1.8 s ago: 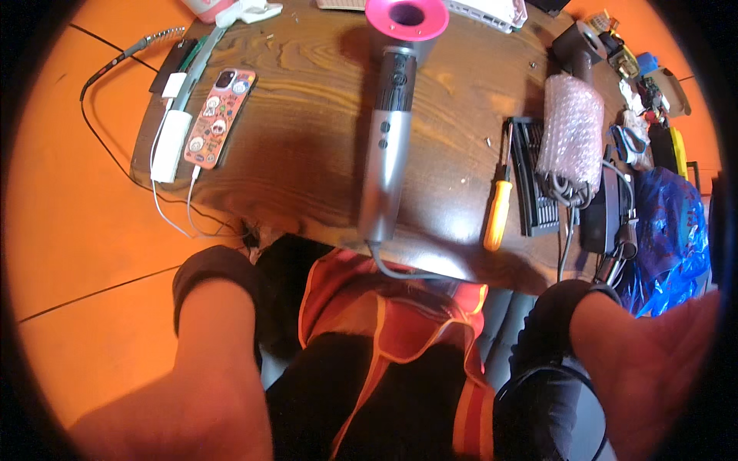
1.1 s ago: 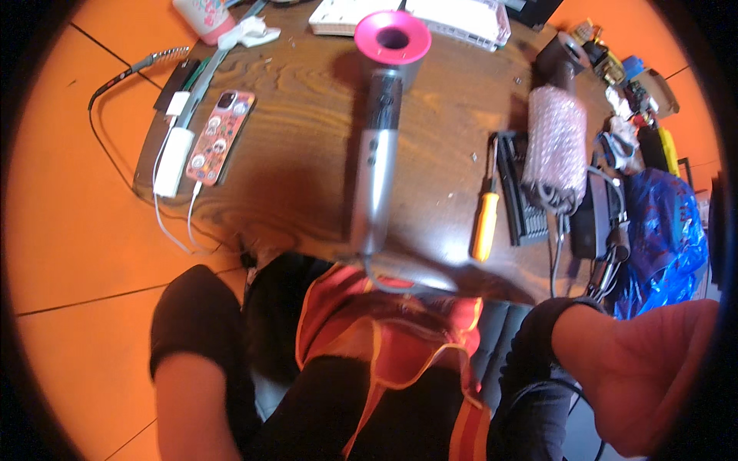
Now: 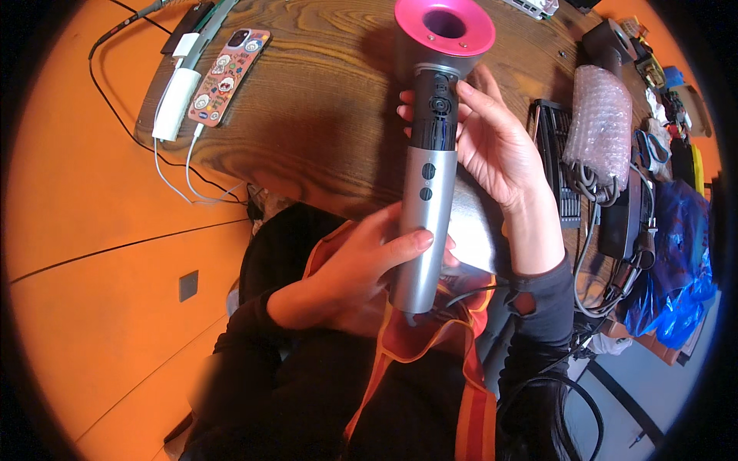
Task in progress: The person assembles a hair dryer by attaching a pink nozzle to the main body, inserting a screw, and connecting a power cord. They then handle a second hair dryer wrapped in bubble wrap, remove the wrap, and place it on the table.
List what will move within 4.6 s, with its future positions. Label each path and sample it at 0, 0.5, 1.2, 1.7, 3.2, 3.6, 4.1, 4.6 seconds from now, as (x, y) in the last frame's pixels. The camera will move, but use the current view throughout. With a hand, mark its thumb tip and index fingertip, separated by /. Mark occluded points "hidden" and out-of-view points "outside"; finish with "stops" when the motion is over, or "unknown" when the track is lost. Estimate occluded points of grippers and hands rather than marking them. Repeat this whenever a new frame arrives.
hair dryer with pink ring: (437, 92) (441, 104) (440, 105) (479, 110) (546, 148) (524, 150) (500, 191) (530, 220)
silver handle sleeve tube: (423, 228) (426, 229) (423, 219) (449, 222) (484, 254) (473, 251) (451, 277) (458, 297)
left hand: (432, 233)/(442, 209) (443, 251)/(441, 227) (444, 236)/(444, 218) (460, 264)/(445, 217) (480, 308)/(467, 250) (489, 319)/(493, 257) (465, 323)/(473, 289) (465, 334)/(477, 301)
right hand: (461, 86)/(471, 69) (453, 94)/(474, 52) (454, 94)/(459, 63) (514, 120)/(458, 73) (637, 139)/(573, 61) (623, 127)/(588, 76) (584, 146)/(550, 109) (598, 196)/(583, 152)

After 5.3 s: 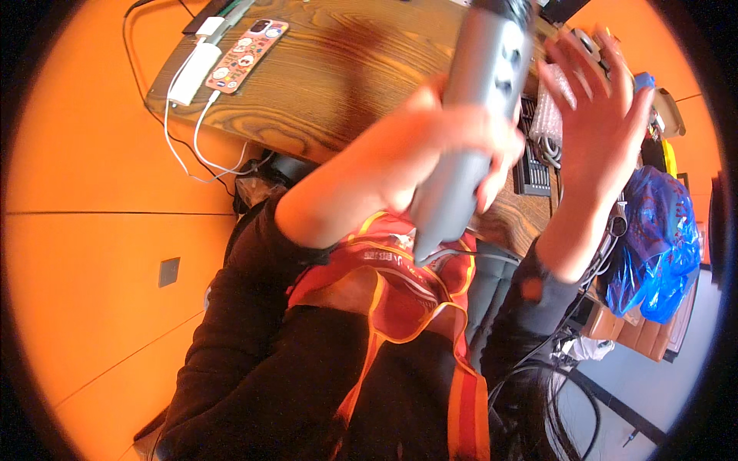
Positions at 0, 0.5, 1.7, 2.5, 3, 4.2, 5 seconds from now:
hair dryer with pink ring: (505, 9) (497, 267) outside hidden outside (532, 458) outside
silver handle sleeve tube: (473, 127) (508, 185) outside outside outside (419, 441) hidden
left hand: (514, 129)/(508, 133) (577, 127)/(560, 132) outside unknown
right hand: (650, 96)/(579, 40) (467, 274)/(465, 262) outside outside unknown

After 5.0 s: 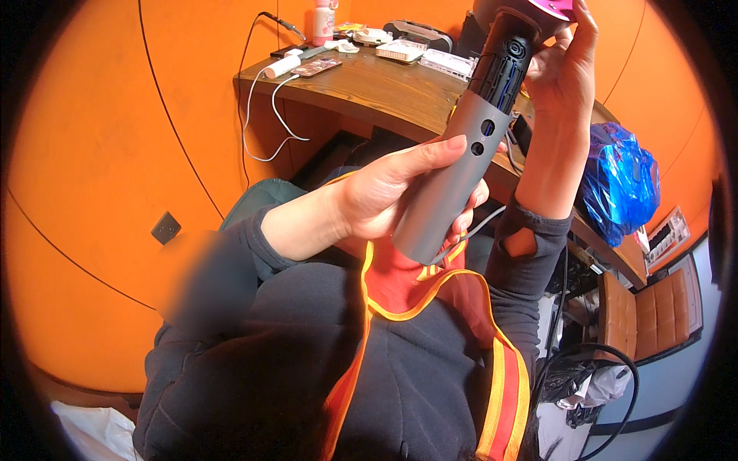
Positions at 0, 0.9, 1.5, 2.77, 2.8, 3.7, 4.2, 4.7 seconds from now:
hair dryer with pink ring: (507, 46) (480, 46) (458, 46) (587, 77) (586, 80) hidden hidden (609, 117)
silver handle sleeve tube: hidden (472, 119) (471, 123) (443, 205) (443, 205) (435, 220) (436, 228) (435, 227)
right hand: (591, 6)/outside (527, 47)/(479, 44) (523, 68)/(474, 46) unknown

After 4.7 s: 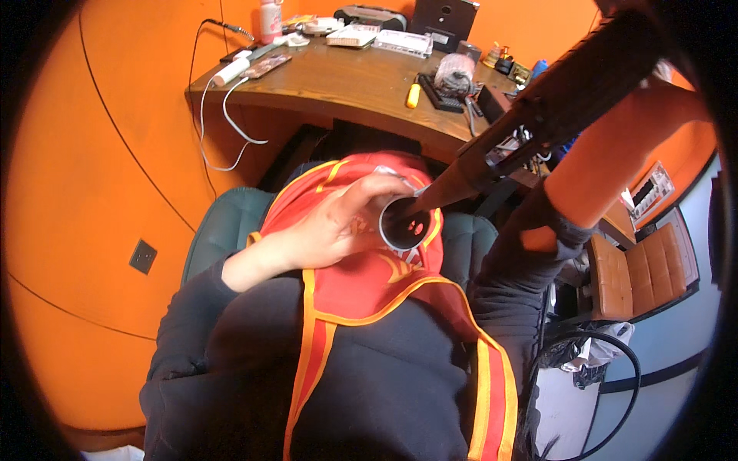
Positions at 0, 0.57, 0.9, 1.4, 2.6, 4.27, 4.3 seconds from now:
hair dryer with pink ring: (582, 81) (557, 65) (551, 66) (540, 59) (480, 77) (425, 99) (425, 99)
silver handle sleeve tube: (400, 221) (398, 212) (397, 212) (392, 206) (393, 203) (379, 224) (378, 224)
left hand: (385, 237)/(411, 188) (386, 241)/(407, 181) (388, 242)/(407, 179) (387, 239)/(405, 173) (402, 227)/(401, 157) (383, 163)/(413, 192) (382, 162)/(412, 193)

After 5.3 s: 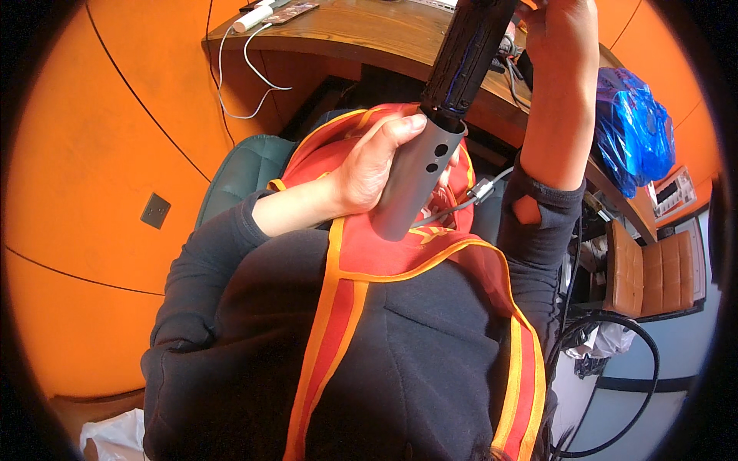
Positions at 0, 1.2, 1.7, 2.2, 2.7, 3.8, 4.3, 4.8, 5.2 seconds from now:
hair dryer with pink ring: (467, 52) (466, 27) (459, 57) (445, 51) (436, 49) (505, 73) (492, 62) outside outside
silver handle sleeve tube: (417, 175) (409, 184) (406, 184) (408, 169) (404, 160) (409, 178) (420, 165) (440, 41) outside
left hand: (415, 111)/(454, 135) (438, 186)/(445, 170) (437, 186)/(445, 165) (453, 167)/(445, 142) (443, 147)/(437, 133) (469, 186)/(477, 148) (482, 187)/(473, 151) outside outside

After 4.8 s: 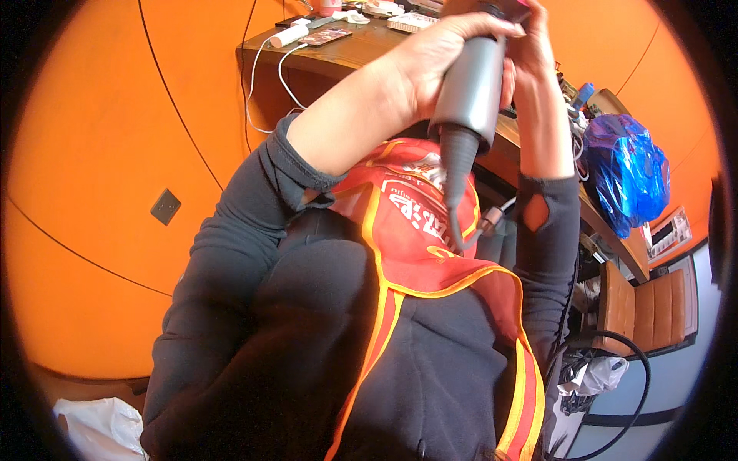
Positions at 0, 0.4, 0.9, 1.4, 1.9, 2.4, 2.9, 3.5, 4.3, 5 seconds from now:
hair dryer with pink ring: (502, 9) (440, 6) (439, 15) (445, 28) (468, 193) (452, 190) (441, 199) (448, 204) (449, 204) (444, 208)
silver handle sleeve tube: (470, 90) (456, 46) (451, 67) (465, 116) (448, 191) (432, 181) (420, 191) (424, 196) (423, 198) (416, 199)
left hand: (512, 29)/(516, 50) (467, 12)/(474, 24) (462, 33)/(464, 44) (478, 68)/(492, 74) (475, 244)/(501, 141) (485, 204)/(468, 160) (459, 216)/(448, 170) (462, 230)/(454, 176) (467, 239)/(452, 175) (457, 221)/(447, 180)
right hand: outside (489, 4)/(436, 13) (485, 16)/(442, 32) (473, 78)/(466, 33) (438, 119)/(439, 97) (394, 145)/(397, 115) (394, 180)/(386, 134) (404, 165)/(396, 135) (403, 161)/(399, 137) (411, 144)/(407, 129)

